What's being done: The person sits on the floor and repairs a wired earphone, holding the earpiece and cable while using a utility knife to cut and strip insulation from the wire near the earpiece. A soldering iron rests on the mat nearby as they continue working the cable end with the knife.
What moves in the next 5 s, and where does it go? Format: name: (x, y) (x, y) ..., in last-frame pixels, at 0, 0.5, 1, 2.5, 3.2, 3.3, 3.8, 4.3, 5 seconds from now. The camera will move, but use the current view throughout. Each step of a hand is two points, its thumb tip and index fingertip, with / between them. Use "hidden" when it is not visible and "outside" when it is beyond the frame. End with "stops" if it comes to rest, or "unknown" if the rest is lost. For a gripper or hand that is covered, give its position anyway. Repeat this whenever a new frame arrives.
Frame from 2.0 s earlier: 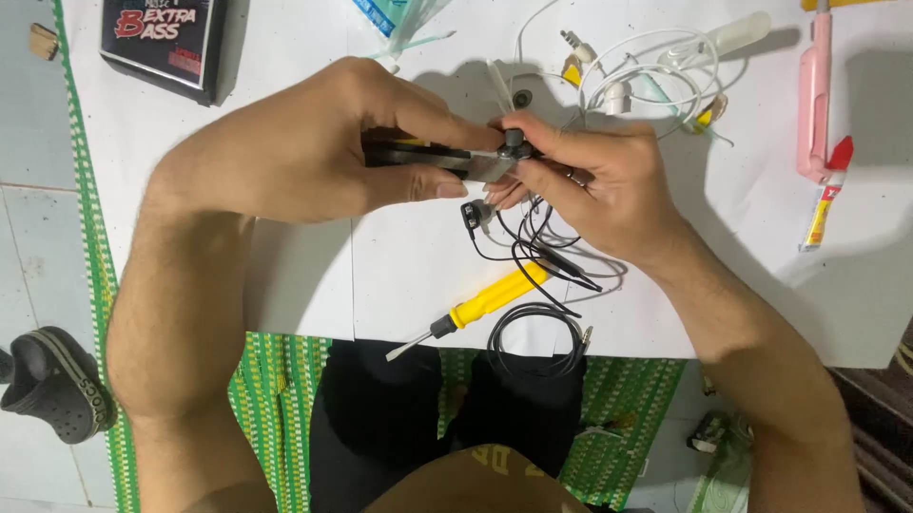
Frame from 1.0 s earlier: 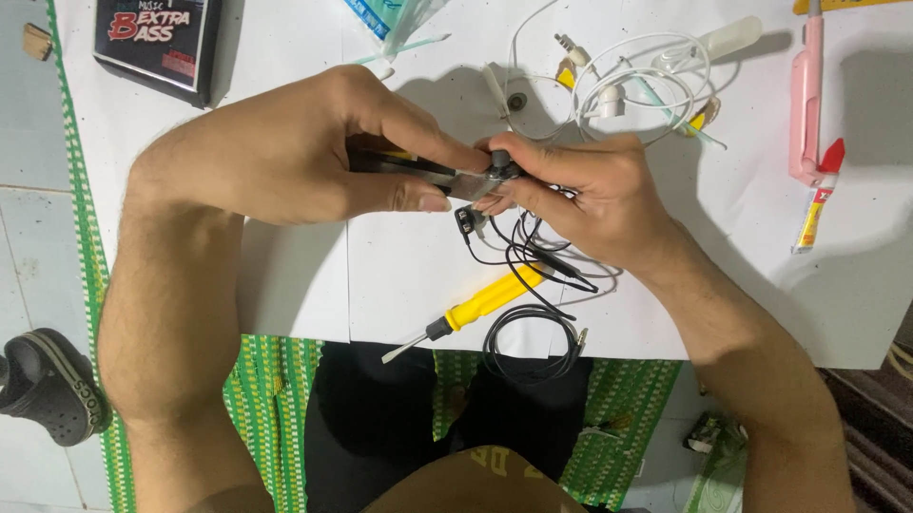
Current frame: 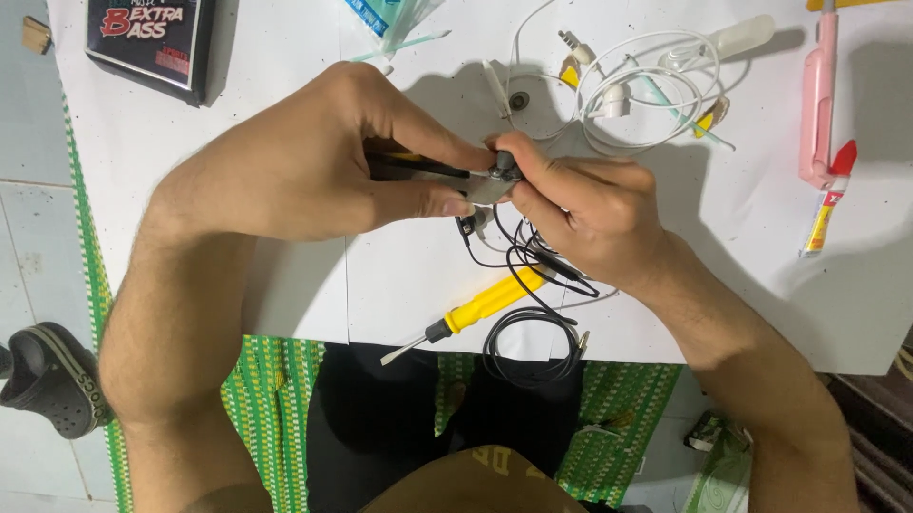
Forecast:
left hand: (457, 216)/(489, 180) (463, 219)/(499, 173) (467, 220)/(495, 173) (457, 208)/(499, 171) (453, 199)/(502, 165) (454, 202)/(499, 166) (447, 208)/(498, 170) stops
right hand: (520, 177)/(503, 142) (523, 171)/(510, 137) (526, 168)/(511, 132) (524, 175)/(503, 118) (522, 163)/(504, 110) (522, 168)/(504, 109) (522, 170)/(503, 114) (525, 168)/(501, 116) (516, 183)/(496, 130)

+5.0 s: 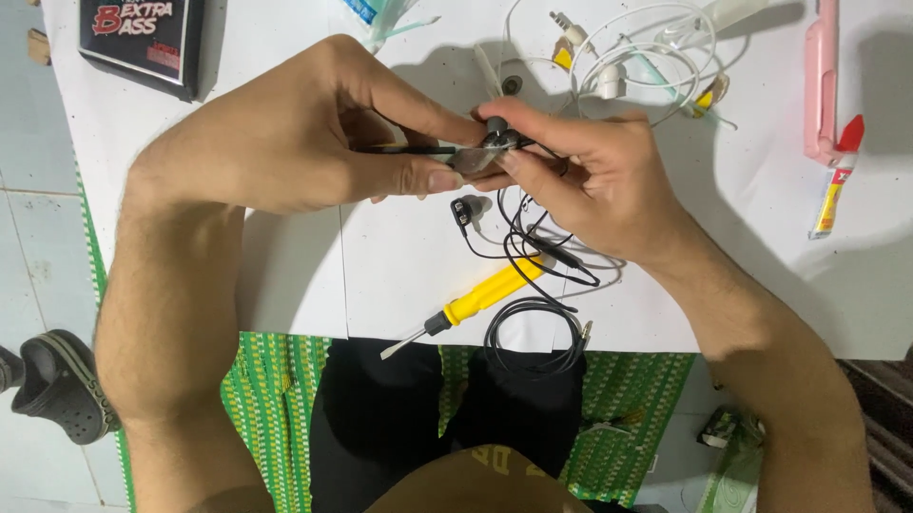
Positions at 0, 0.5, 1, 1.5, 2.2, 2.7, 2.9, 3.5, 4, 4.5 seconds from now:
black and yellow utility knife: (425, 151) (436, 148) (438, 145) (440, 145) (438, 150) (445, 144) (446, 145) (441, 144) (435, 153) (430, 157)
left hand: (449, 196)/(487, 154) (469, 189)/(488, 151) (468, 187)/(501, 141) (462, 186)/(500, 156) (467, 188)/(492, 157) (484, 188)/(502, 144) (482, 192)/(501, 138) (474, 187)/(498, 142) (457, 200)/(494, 163) (452, 204)/(501, 162)
right hand: (512, 167)/(489, 112) (518, 161)/(497, 100) (530, 157)/(514, 92) (532, 151)/(514, 94) (524, 166)/(501, 115) (525, 148)/(504, 102) (528, 148)/(503, 106) (534, 153)/(511, 106) (529, 167)/(514, 123) (524, 176)/(510, 119)

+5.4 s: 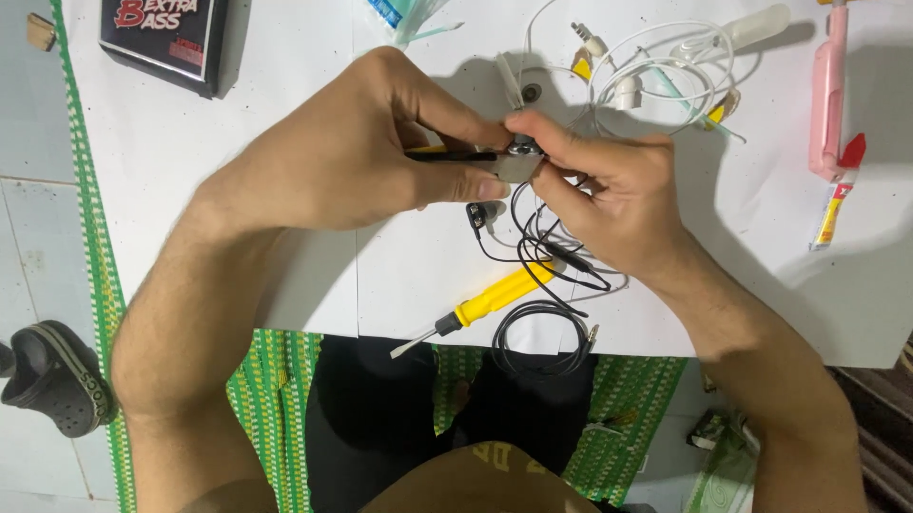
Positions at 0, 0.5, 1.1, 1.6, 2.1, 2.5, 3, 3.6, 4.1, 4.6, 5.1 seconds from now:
left hand: (499, 197)/(516, 171) (498, 192)/(524, 153) (494, 193)/(523, 145) (477, 196)/(518, 154) (478, 197)/(512, 174) (479, 195)/(519, 177) (484, 192)/(519, 175) (486, 191)/(512, 167) (495, 190)/(509, 163) (496, 196)/(518, 172) (484, 177)/(524, 170)
right hand: (533, 170)/(518, 124) (540, 161)/(530, 106) (526, 153)/(520, 83) (524, 164)/(525, 109) (533, 171)/(514, 120) (534, 169)/(517, 113) (531, 167)/(508, 109) (535, 171)/(513, 117) (540, 169)/(518, 113) (540, 170)/(520, 117) (539, 163)/(523, 104)

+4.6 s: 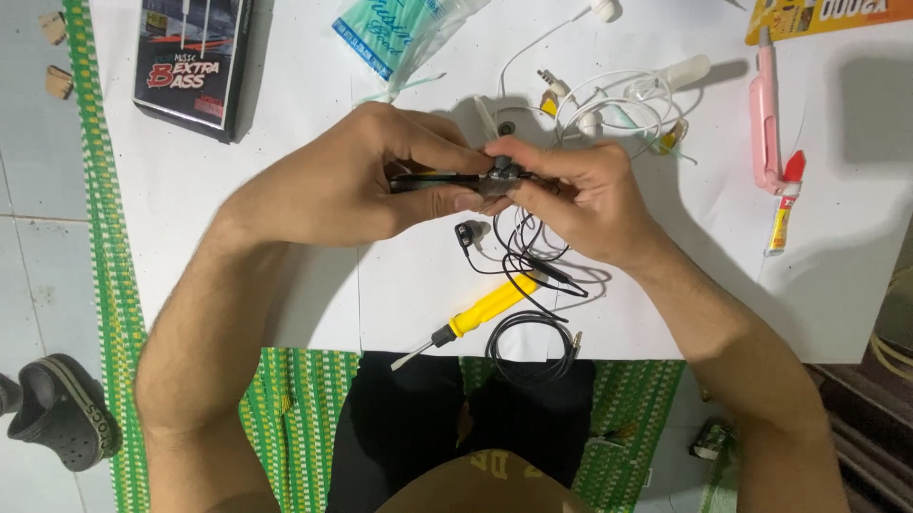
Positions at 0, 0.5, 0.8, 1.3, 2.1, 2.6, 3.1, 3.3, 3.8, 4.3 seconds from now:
left hand: (478, 218)/(496, 198) (467, 203)/(500, 196) (470, 203)/(499, 196) (476, 218)/(490, 197) (482, 216)/(491, 199) (479, 220)/(494, 203) (477, 217)/(494, 203) stops

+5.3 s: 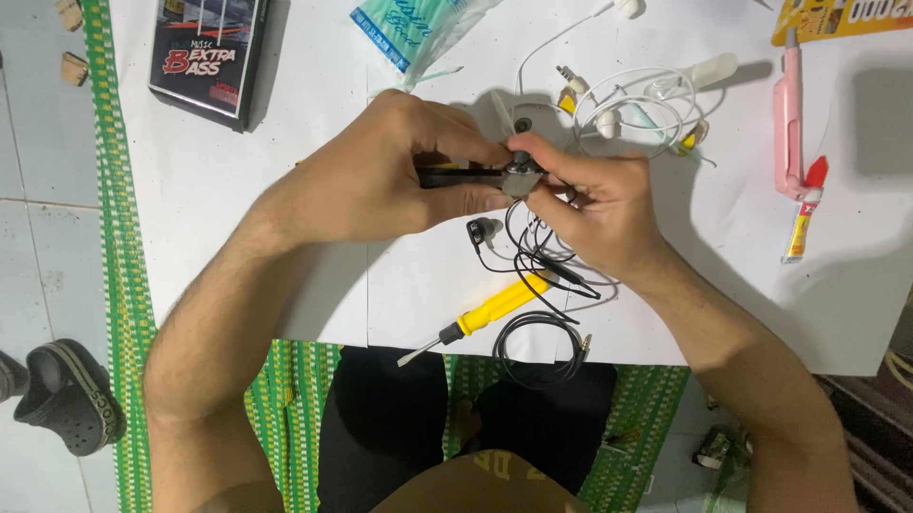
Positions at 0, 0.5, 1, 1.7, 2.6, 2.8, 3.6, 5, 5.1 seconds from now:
black and yellow utility knife: (471, 177) (476, 182) (465, 182) (460, 182) (470, 182) (470, 182) (476, 182) (450, 182) (452, 181)
left hand: (502, 213)/(515, 183) (505, 217)/(513, 196) (489, 223)/(517, 189) (480, 219)/(506, 193) (497, 218)/(513, 190) (499, 219)/(510, 192) (506, 223)/(520, 190) (469, 223)/(512, 196) (468, 224)/(511, 198)

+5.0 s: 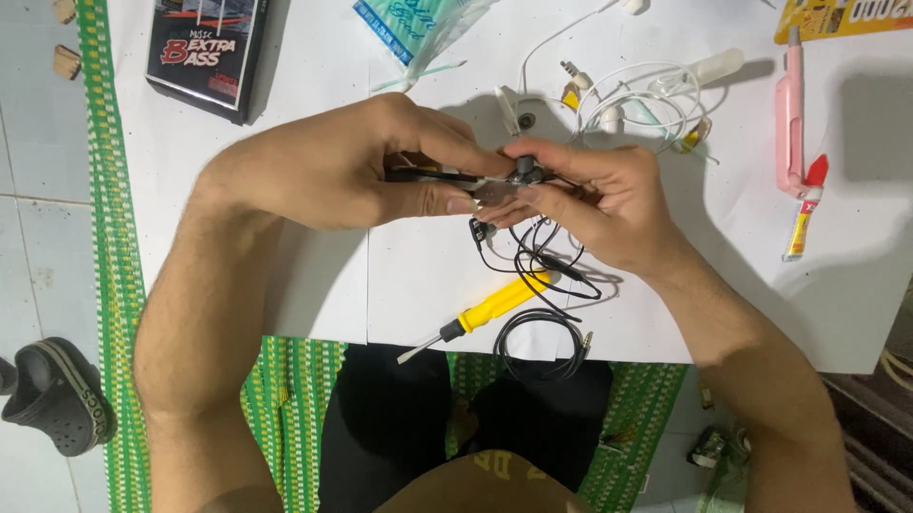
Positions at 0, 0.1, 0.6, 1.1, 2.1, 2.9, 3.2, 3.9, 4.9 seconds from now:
black and yellow utility knife: (447, 178) (449, 178) (446, 176) (445, 176) (456, 178) (467, 180) (463, 179) (455, 175) (455, 178)
left hand: (466, 220)/(510, 193) (465, 221)/(508, 194) (459, 217)/(505, 177) (464, 220)/(501, 186) (478, 215)/(509, 187) (495, 221)/(504, 189) (488, 219)/(511, 187) (475, 218)/(516, 180) (463, 211)/(506, 175)

